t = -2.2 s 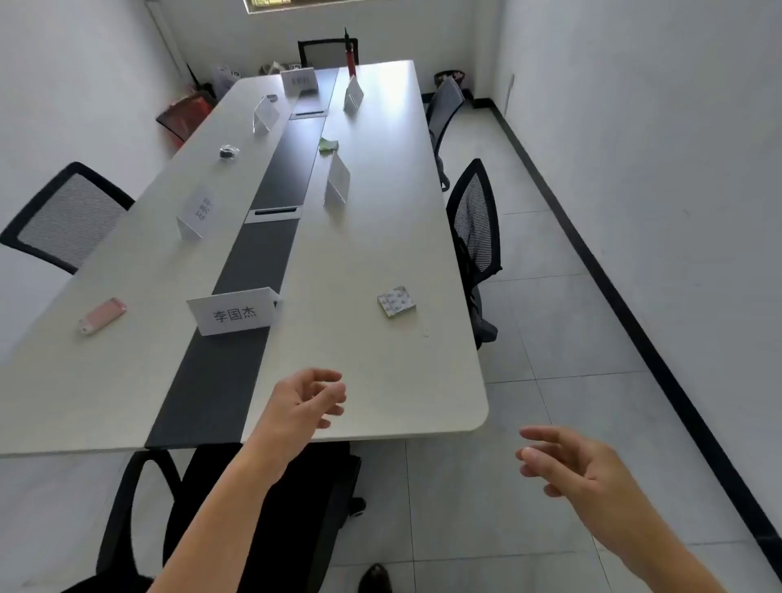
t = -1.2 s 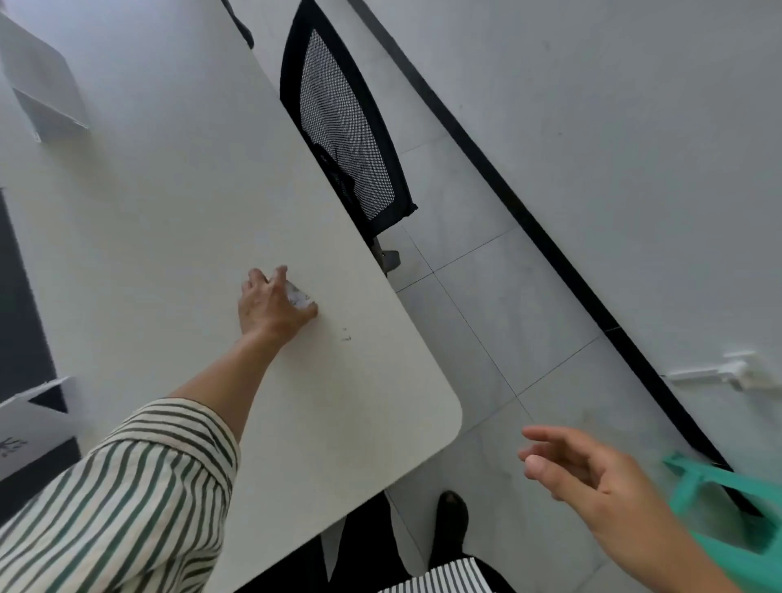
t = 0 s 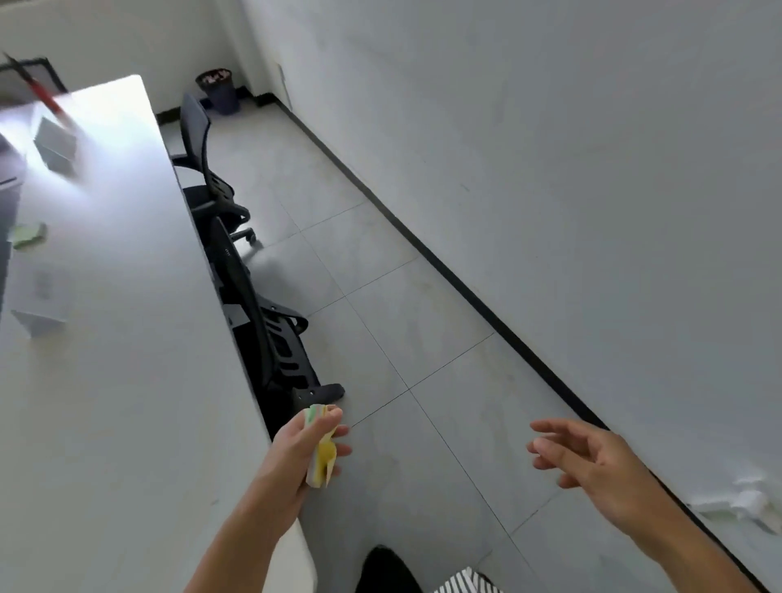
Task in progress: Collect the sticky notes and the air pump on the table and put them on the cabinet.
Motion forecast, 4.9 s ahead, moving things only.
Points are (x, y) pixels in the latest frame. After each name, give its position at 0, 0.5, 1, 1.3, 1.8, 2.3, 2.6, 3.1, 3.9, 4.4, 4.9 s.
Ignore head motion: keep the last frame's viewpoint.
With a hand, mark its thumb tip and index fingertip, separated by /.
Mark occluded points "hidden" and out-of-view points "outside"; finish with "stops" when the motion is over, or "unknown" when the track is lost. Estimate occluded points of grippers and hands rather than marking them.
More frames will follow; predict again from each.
yellow sticky note pad with patterned back: (321, 447) (299, 283) (261, 184) (227, 129) (142, 129) (96, 142) (78, 138) (46, 193) (29, 209) (76, 133) (146, 99)
green sticky note pad: (27, 234) (27, 234) (27, 234) (27, 234) (27, 234) (27, 234) (27, 234) (27, 234) (12, 201) (62, 122) (139, 95)
left hand: (347, 415)/(345, 415) (313, 250)/(314, 264) (269, 157)/(268, 173) (228, 98)/(228, 125) (136, 95)/(143, 129) (83, 111)/(92, 147) (59, 115)/(70, 144) (21, 176)/(40, 203) outside/(7, 210) (31, 116)/(49, 124) (125, 83)/(130, 86)
right hand: (536, 446)/(528, 430) (447, 258)/(443, 253) (376, 159)/(373, 156) (323, 103)/(318, 102) (234, 106)/(230, 107) (159, 104)/(153, 105) (101, 124)/(100, 130) (21, 212)/(12, 216) outside/(3, 202) (54, 104)/(60, 120) (155, 82)/(150, 83)

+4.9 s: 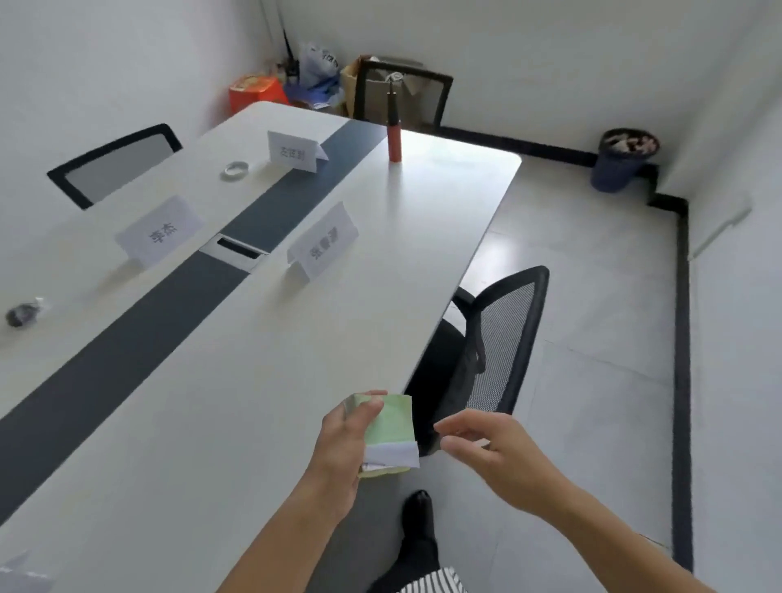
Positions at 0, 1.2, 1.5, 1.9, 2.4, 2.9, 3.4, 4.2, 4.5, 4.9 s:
yellow sticky note pad with patterned back: (381, 472) (578, 220) (604, 186) hidden hidden hidden hidden hidden hidden hidden
green sticky note pad: (389, 430) (633, 228) (598, 179) (563, 123) (541, 112) (466, 124) (437, 157) (552, 123) (656, 135) (781, 158)
red and black air pump: (393, 125) (393, 125) (393, 125) (393, 125) (393, 125) (393, 125) (392, 123) (497, 95) (557, 103) (633, 132)
left hand: (382, 402)/(393, 396) (643, 207)/(642, 210) (602, 159)/(601, 163) (561, 106)/(560, 107) (532, 102)/(528, 105) (458, 112)/(452, 119) (425, 147)/(422, 154) (543, 119)/(536, 119) (650, 131)/(642, 136) outside/(776, 161)
right hand: (443, 441)/(431, 434) (753, 235)/(744, 234) (710, 175)/(702, 178) (637, 116)/(630, 117) (544, 92)/(537, 98) (431, 107)/(421, 107) (390, 126)/(392, 126) (502, 99)/(496, 100) (572, 105)/(559, 111) (657, 134)/(639, 142)

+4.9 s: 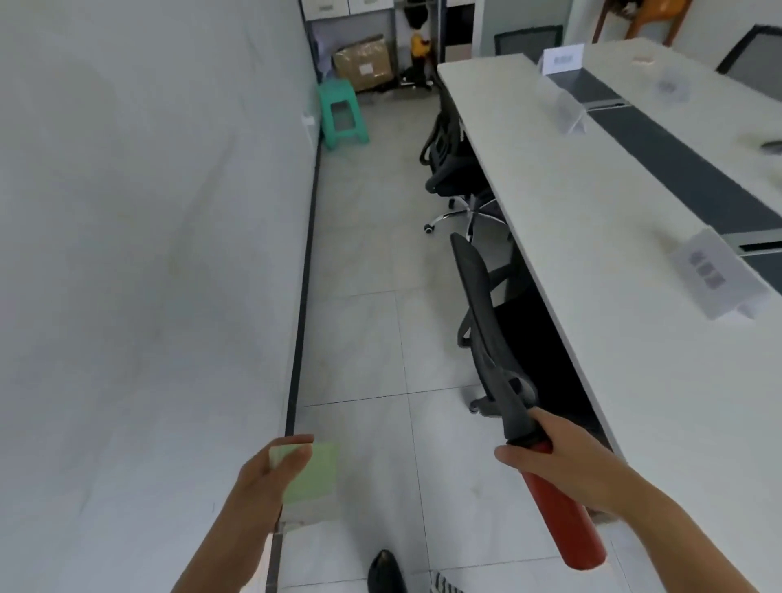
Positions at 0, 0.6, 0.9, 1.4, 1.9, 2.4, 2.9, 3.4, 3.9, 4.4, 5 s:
green sticky note pad: (307, 479) (228, 255) (240, 157) (241, 95) (281, 49) (298, 24) outside outside outside outside outside
red and black air pump: (535, 450) (415, 283) (376, 195) (347, 128) (362, 91) (358, 55) (365, 27) (374, 4) outside outside outside
left hand: (309, 453)/(322, 445) (245, 286)/(254, 283) (248, 195)/(255, 193) (250, 133)/(255, 134) (286, 84)/(290, 86) (299, 55)/(302, 57) (318, 20)/(320, 21) (332, 3)/(333, 4) outside outside outside
right hand: (495, 454)/(513, 450) (380, 281)/(395, 283) (347, 189)/(362, 192) (324, 123)/(337, 128) (344, 86)/(354, 92) (344, 49)/(352, 54) (352, 19)/(360, 28) outside/(370, 1) outside outside outside

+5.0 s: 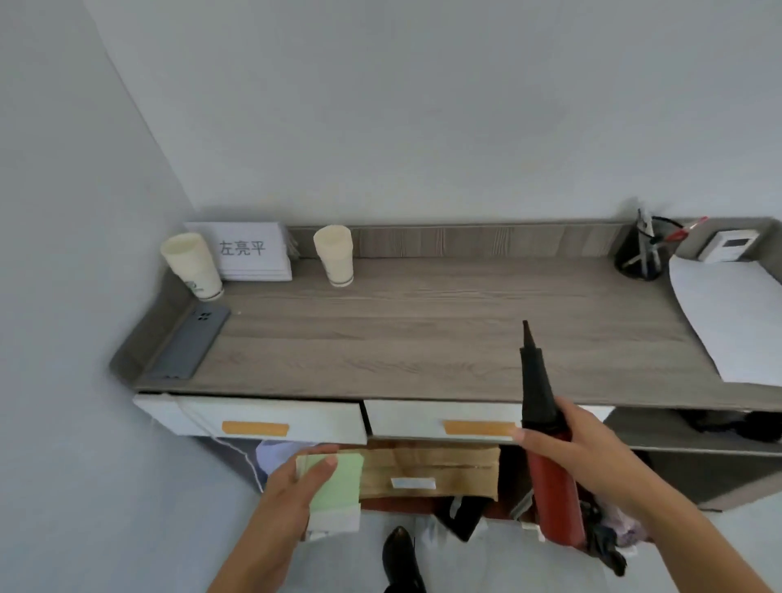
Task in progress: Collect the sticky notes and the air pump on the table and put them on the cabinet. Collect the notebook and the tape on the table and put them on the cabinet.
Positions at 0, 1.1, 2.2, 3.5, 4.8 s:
yellow sticky note pad with patterned back: hidden (371, 289) (471, 238) (489, 253) hidden
green sticky note pad: (334, 490) (377, 266) (473, 223) (489, 237) hidden
red and black air pump: (546, 438) (432, 229) (425, 231) (425, 231) hidden
left hand: (335, 462)/(344, 453) (364, 307)/(367, 315) (414, 297)/(400, 305) (578, 383)/(585, 388) unknown
right hand: (509, 436)/(519, 419) (423, 239)/(438, 210) (478, 253)/(486, 251) (688, 558)/(678, 560) unknown

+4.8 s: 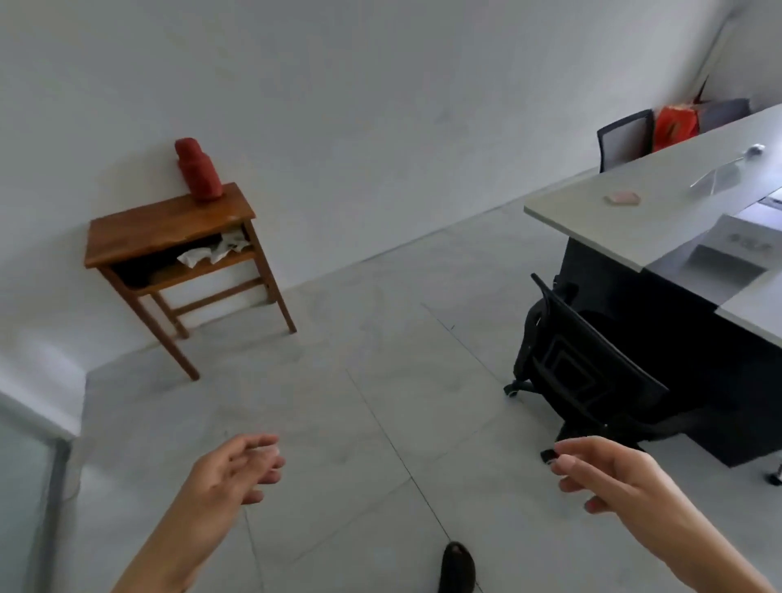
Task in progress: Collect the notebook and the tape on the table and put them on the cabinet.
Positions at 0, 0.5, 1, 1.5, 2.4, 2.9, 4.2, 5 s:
pink spiral notebook: (622, 198) (622, 198) (622, 198) (622, 198) (622, 198) (626, 197) (588, 78) (569, 78)
left hand: (270, 446)/(282, 440) (324, 256)/(330, 257) (349, 169)/(353, 167) (410, 116)/(408, 124) (499, 106)/(502, 106) (563, 105)/(565, 107) (566, 71)/(571, 64) (574, 55)/(577, 58)
right hand: (556, 461)/(547, 453) (486, 248)/(483, 246) (449, 172)/(450, 169) (476, 140)/(477, 141) (538, 127)/(540, 127) (611, 176)/(625, 183) (583, 68)/(589, 63) (575, 74)/(574, 75)

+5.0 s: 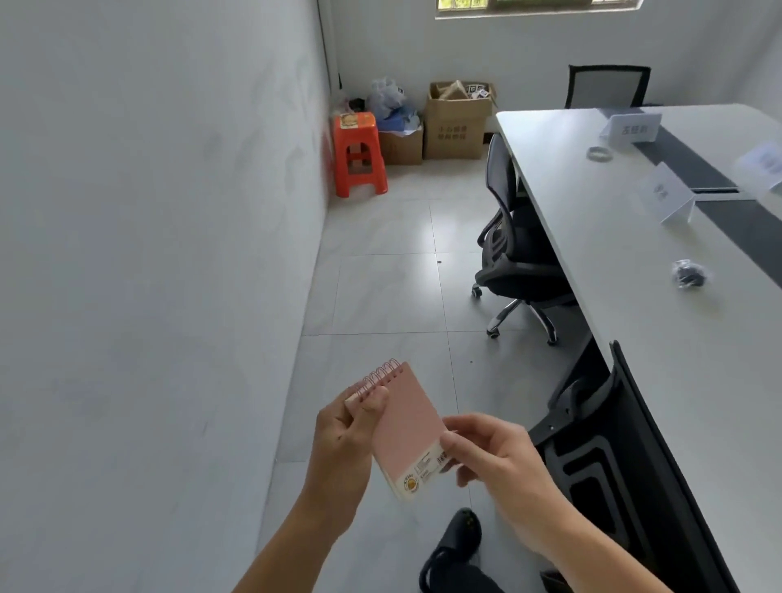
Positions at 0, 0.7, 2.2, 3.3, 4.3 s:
pink spiral notebook: (401, 428) (394, 253) (556, 135) (436, 113) (402, 78)
black tape roll in clear wrapper: (689, 275) (689, 275) (677, 275) (442, 98) (408, 77)
left hand: (387, 386)/(407, 382) (424, 222)/(425, 227) (589, 123)/(578, 133) (441, 73)/(447, 97) (410, 69)/(409, 68)
right hand: (441, 438)/(430, 428) (501, 267)/(497, 267) (664, 263)/(682, 270) (442, 101)/(445, 83) (465, 99)/(470, 104)

